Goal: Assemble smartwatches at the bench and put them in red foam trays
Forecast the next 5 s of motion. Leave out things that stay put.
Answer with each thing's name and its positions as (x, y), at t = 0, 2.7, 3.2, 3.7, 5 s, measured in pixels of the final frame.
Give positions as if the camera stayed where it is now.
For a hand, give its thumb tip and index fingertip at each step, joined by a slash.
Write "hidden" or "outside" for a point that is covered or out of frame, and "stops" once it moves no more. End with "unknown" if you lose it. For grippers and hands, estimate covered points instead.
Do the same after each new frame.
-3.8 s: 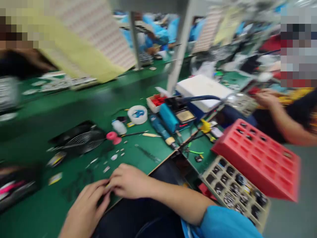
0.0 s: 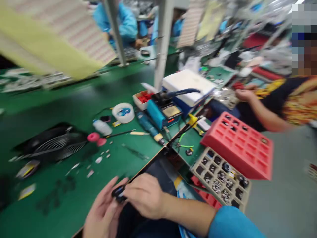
black smartwatch body with battery: (119, 194) (23, 117) stops
left hand: (116, 200)/(119, 183) outside outside unknown

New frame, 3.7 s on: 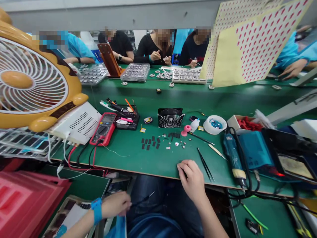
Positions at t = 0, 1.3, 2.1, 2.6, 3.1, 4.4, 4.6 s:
purple smartwatch body with battery: (148, 120) (151, 117) (171, 177) (172, 175) (176, 177) (177, 177) (179, 174)
right hand: (180, 167)/(177, 169) (183, 165)/(179, 167) (176, 187)/(179, 172) (183, 180)/(181, 170) (190, 181)/(187, 171) (187, 176)/(186, 174) (185, 180)/(188, 172)

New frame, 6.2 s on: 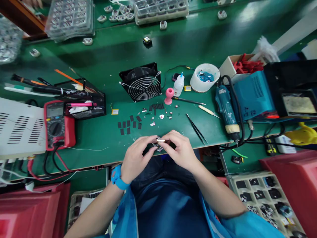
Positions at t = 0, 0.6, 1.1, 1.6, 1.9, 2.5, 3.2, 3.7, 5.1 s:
purple smartwatch body with battery: (159, 144) (158, 142) (158, 142) (156, 142) (156, 142) (154, 142) (153, 141) (157, 146) (159, 147)
left hand: (156, 147)/(159, 138) (154, 145)/(160, 141) (156, 143)/(157, 144) (151, 138)/(152, 140) (150, 137)/(151, 138) (125, 143)/(126, 143) (157, 149)/(151, 143) (150, 153)/(153, 152) (153, 150)/(157, 150)
right hand: (159, 142)/(159, 145) (160, 144)/(159, 146) (160, 147)/(157, 147) (160, 147)/(157, 149) (160, 147)/(156, 149) (159, 147)/(155, 148) (158, 146)/(155, 145) (156, 136)/(155, 137) (157, 137)/(156, 138)

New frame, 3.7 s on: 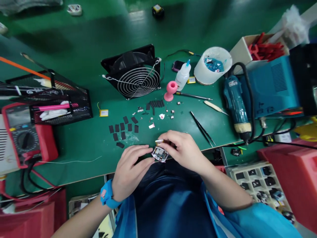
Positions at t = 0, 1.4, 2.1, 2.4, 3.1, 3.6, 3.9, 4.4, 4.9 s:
purple smartwatch body with battery: (160, 154) (162, 155) (166, 156) (165, 158) (181, 201) (175, 198) (171, 193) stops
left hand: (151, 162)/(156, 161) (155, 158)/(160, 158) (163, 160)/(171, 155) (169, 165)/(167, 152) (175, 203)/(174, 174) (168, 201)/(170, 171) (163, 192)/(165, 172) (163, 192)/(166, 173) (163, 190)/(166, 170)
right hand: (159, 143)/(157, 144) (159, 144)/(158, 144) (174, 154)/(169, 154) (177, 173)/(179, 160) (179, 212)/(178, 199) (174, 219)/(175, 200) (181, 216)/(177, 213) (188, 222)/(182, 219) (192, 227)/(186, 226)

